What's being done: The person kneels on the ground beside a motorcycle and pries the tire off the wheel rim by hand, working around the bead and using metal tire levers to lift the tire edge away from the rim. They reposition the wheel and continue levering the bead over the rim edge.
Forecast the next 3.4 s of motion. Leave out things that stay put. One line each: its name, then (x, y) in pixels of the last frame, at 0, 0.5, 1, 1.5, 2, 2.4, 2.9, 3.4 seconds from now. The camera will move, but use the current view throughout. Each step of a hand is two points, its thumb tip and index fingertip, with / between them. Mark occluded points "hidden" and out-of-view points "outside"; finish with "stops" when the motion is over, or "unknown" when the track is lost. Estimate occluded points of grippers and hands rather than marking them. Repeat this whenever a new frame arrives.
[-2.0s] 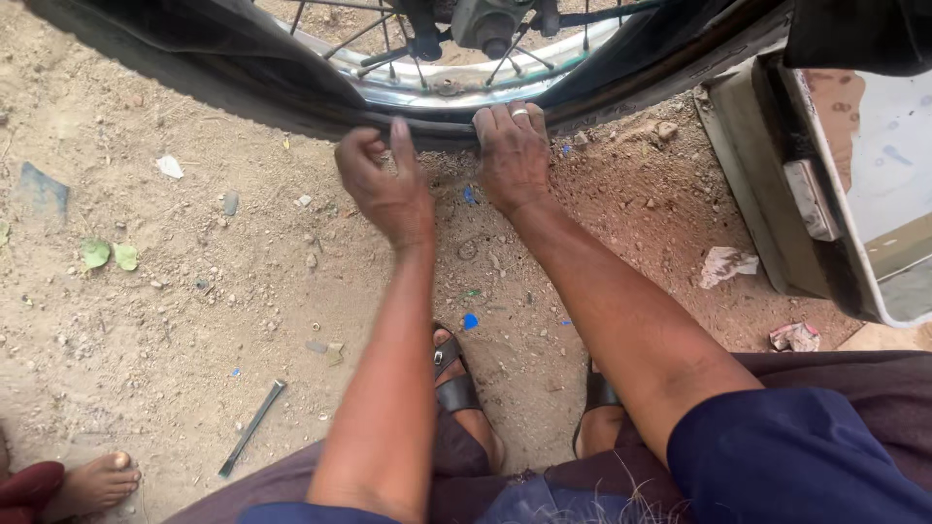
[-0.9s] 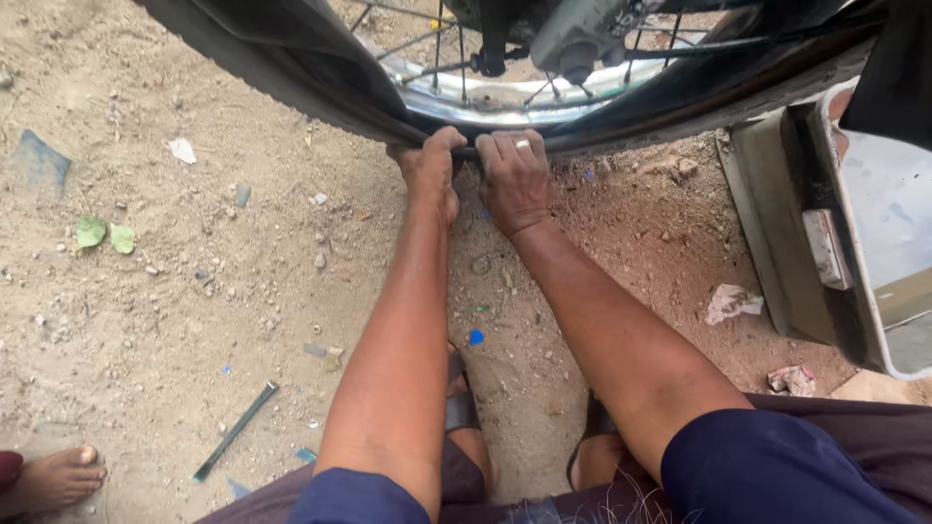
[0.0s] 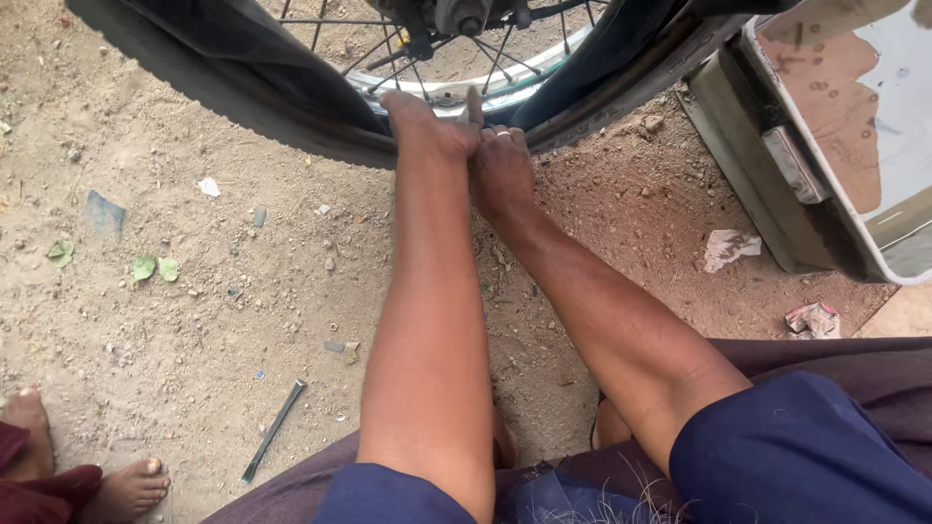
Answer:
spoked motorcycle wheel with black tire: (437, 87) (422, 87) (425, 87) (537, 67) (536, 66) (541, 80) (519, 103) (493, 132)
left hand: (382, 94)/(428, 107) (373, 98)/(438, 100) (384, 99)/(441, 104) (366, 104)/(374, 128) (285, 318)/(272, 296) (344, 334)/(338, 328) (307, 373)/(301, 369) (349, 416)/(340, 409)
right hand: (472, 152)/(475, 147) (467, 158)/(463, 132) (467, 153)/(469, 107) (488, 144)/(473, 132) (475, 154)/(480, 116) (476, 162)/(482, 114) (425, 168)/(435, 136) (421, 282)/(419, 247)

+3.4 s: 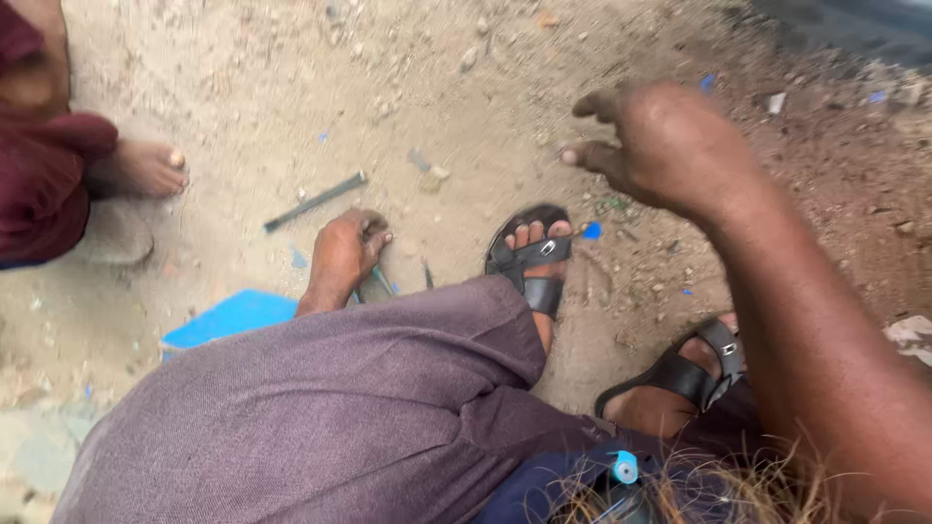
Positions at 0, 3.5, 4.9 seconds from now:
spoked motorcycle wheel with black tire: (859, 26) outside hidden
right hand: (573, 164)/(594, 115) outside outside

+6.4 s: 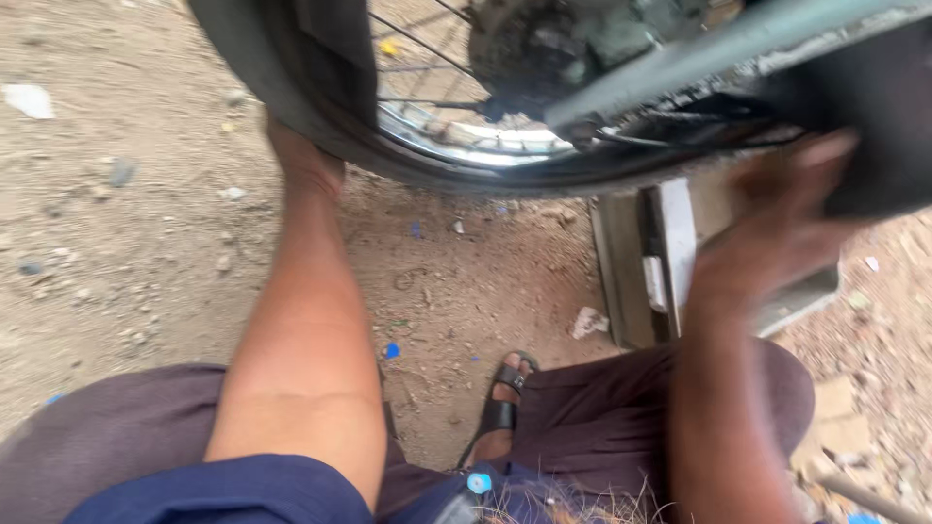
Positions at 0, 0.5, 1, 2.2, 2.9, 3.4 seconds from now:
spoked motorcycle wheel with black tire: (495, 131) (492, 130) (490, 129) (526, 125) (483, 129) (464, 129)
black rubber inner tube: (342, 65) (342, 65) (342, 65) (580, 203) (548, 181) (548, 169)
right hand: (818, 153)/(842, 153) (780, 130)/(754, 148) (504, 200)/(525, 178) (479, 181)/(481, 159) (409, 188)/(363, 147) (378, 175)/(340, 120)

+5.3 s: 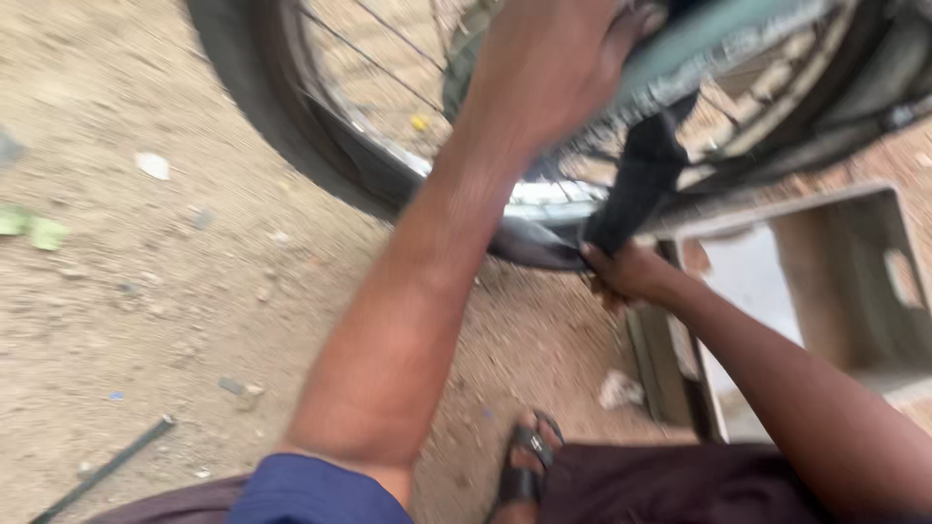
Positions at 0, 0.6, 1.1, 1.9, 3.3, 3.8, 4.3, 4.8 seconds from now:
spoked motorcycle wheel with black tire: (539, 175) (532, 178) (534, 181) (467, 190) (494, 186) (533, 170) (585, 180) (568, 190)
black rubber inner tube: (633, 189) (478, 200) (447, 179) (538, 220) (547, 210) (604, 203) (526, 207) (529, 233)
left hand: (638, 18)/(626, 10) (459, 264)/(467, 223) (482, 256)/(470, 218) (478, 270)/(460, 232) (151, 83)/(180, 89) (324, 137)/(354, 115) unknown
right hand: (584, 251)/(597, 269) (494, 252)/(473, 211) (469, 201)/(437, 159) (400, 222)/(375, 198) (355, 188)/(366, 202) (637, 211)/(644, 212) (521, 220)/(508, 237) (563, 233)/(556, 267)

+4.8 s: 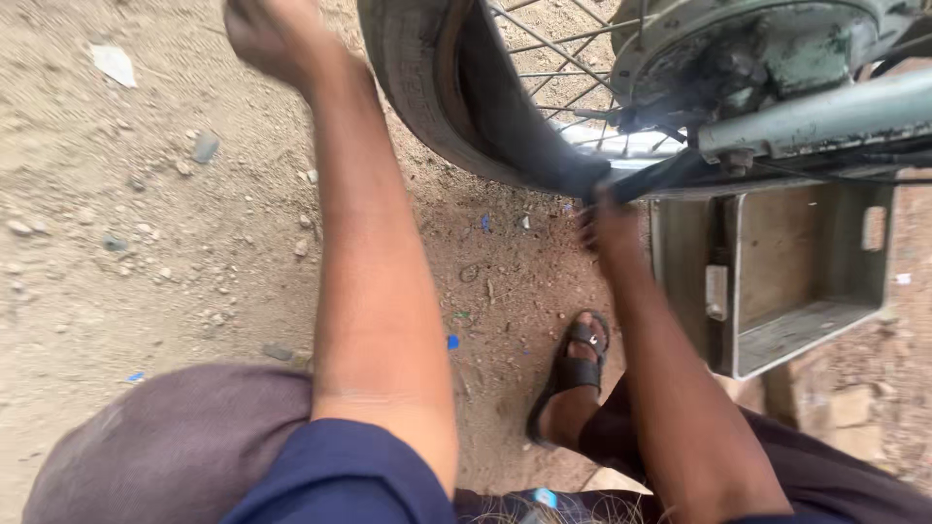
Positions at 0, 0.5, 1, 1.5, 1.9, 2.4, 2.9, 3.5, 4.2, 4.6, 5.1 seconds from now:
spoked motorcycle wheel with black tire: (619, 124) (596, 128) (607, 136) (589, 129) (550, 123) (549, 144) (544, 119) (521, 121) (566, 136) (624, 117) (614, 130)
black rubber inner tube: (568, 167) (562, 154) (520, 125) (627, 151) (584, 160) (581, 166) (587, 157) (573, 163) (573, 162) (596, 134) (639, 150)
left hand: outside (514, 203)/(518, 168) (501, 175)/(508, 145) (528, 192)/(522, 174) (523, 184)/(513, 167) (516, 205)/(489, 173) (327, 66)/(325, 33) outside (531, 209)/(538, 171) (549, 173)/(548, 161) (555, 182)/(543, 163)
right hand: (607, 171)/(593, 206) (527, 187)/(536, 178) (515, 146)/(534, 105) (503, 152)/(458, 114) (447, 120)/(413, 55) (439, 116)/(420, 52) (663, 150)/(637, 163) (570, 178)/(550, 197) (546, 200)/(566, 173) (554, 191)/(566, 166) (503, 158)/(518, 141)

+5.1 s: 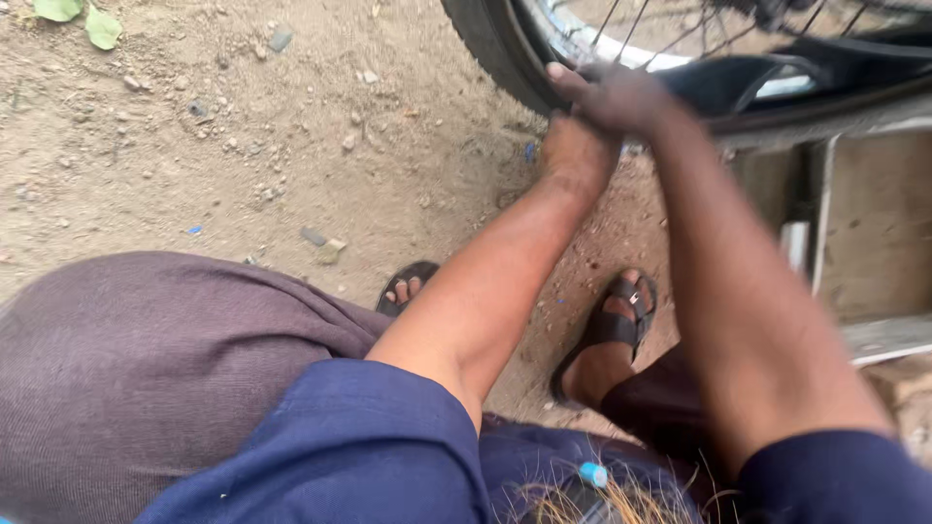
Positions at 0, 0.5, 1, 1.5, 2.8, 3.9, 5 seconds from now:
spoked motorcycle wheel with black tire: (684, 58) (657, 76) (642, 71) (593, 80) (643, 47) (677, 55) (640, 76)
black rubber inner tube: (714, 84) (717, 92) (703, 91) (703, 117) (647, 82) (668, 87) (752, 117)
left hand: (613, 118)/(603, 100) (613, 130)/(596, 109) (560, 153)/(556, 124) unknown
right hand: (557, 83)/(580, 79) (517, 84)/(499, 22) (562, 40)/(558, 45) (816, 118)/(816, 138) (590, 160)/(641, 95) (603, 157)/(634, 126) (593, 171)/(618, 138)

